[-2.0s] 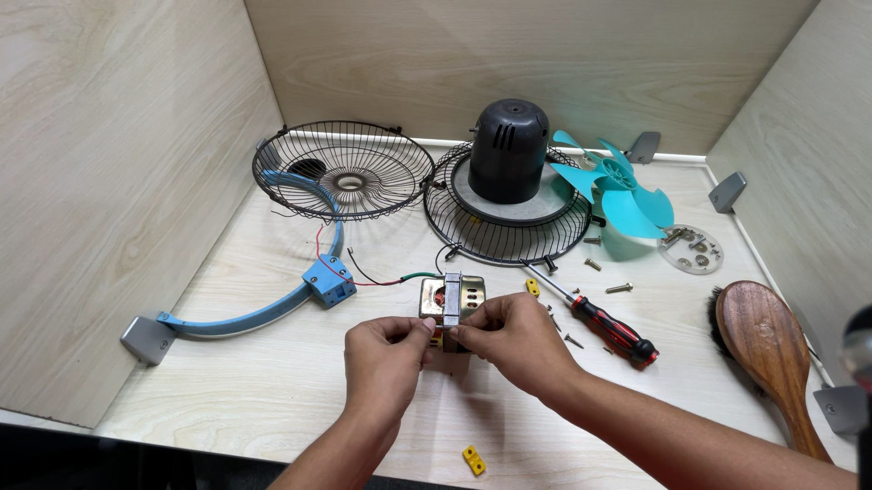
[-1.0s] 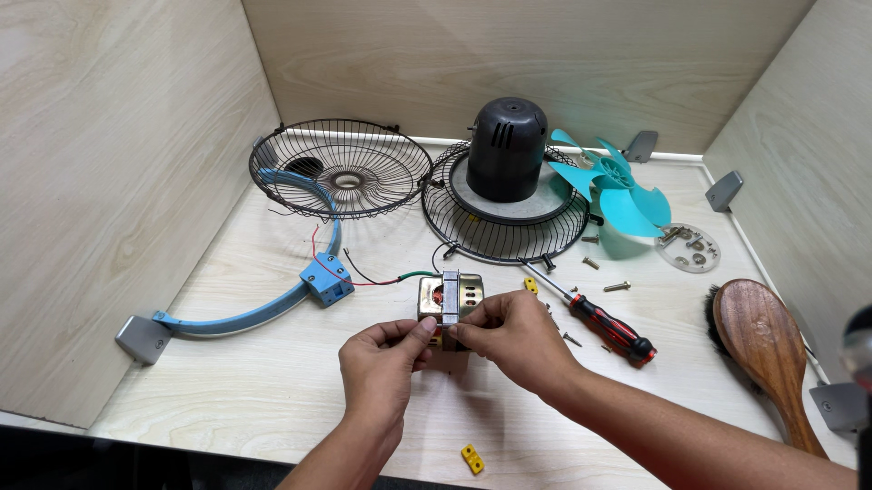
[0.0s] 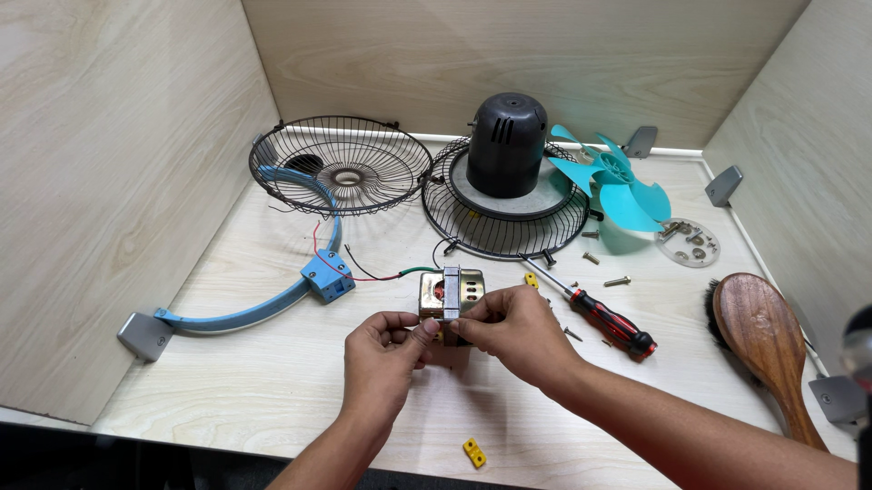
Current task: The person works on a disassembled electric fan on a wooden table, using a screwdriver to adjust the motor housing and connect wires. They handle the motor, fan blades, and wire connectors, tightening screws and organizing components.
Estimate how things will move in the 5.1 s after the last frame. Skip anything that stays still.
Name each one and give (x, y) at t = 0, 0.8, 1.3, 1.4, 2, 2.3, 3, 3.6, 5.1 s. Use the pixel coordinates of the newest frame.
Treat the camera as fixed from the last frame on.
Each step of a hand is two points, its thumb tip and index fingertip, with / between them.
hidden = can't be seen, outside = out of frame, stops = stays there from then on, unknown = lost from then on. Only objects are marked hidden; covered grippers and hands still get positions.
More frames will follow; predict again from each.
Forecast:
red and black screwdriver: (590, 308) (590, 308) (591, 305) (599, 298) (560, 355) (553, 354) (546, 358) (547, 351) (549, 346)
left hand: (435, 327)/(423, 328) (457, 335)/(411, 331) (443, 325)/(420, 321) (450, 334)/(416, 323) (458, 330)/(420, 324) (459, 328)/(423, 325) (431, 311)/(420, 322) stops
right hand: (454, 328)/(463, 335) (484, 313)/(486, 312) (584, 318)/(594, 301) (595, 312)/(597, 297) (570, 371)/(553, 335) (563, 372)/(546, 339) (565, 385)/(554, 349) (565, 380)/(562, 345) (578, 368)/(578, 353)

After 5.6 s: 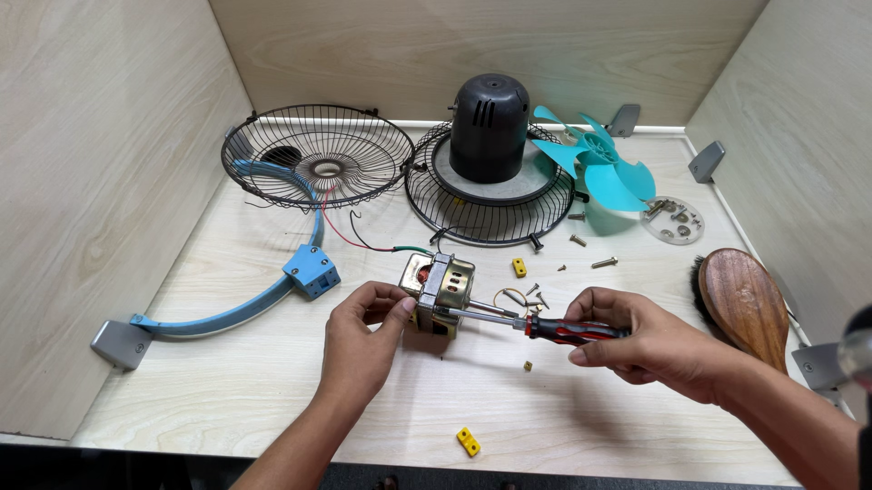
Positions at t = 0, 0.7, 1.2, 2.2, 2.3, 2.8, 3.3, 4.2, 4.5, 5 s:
right hand: (569, 352)/(570, 326) (572, 351)/(570, 336) (569, 345)/(571, 328) (574, 319)/(576, 334) (572, 316)/(574, 337) (577, 326)/(570, 328) (578, 346)/(569, 322) (572, 322)/(569, 337) (572, 331)/(570, 328) (575, 313)/(571, 330)

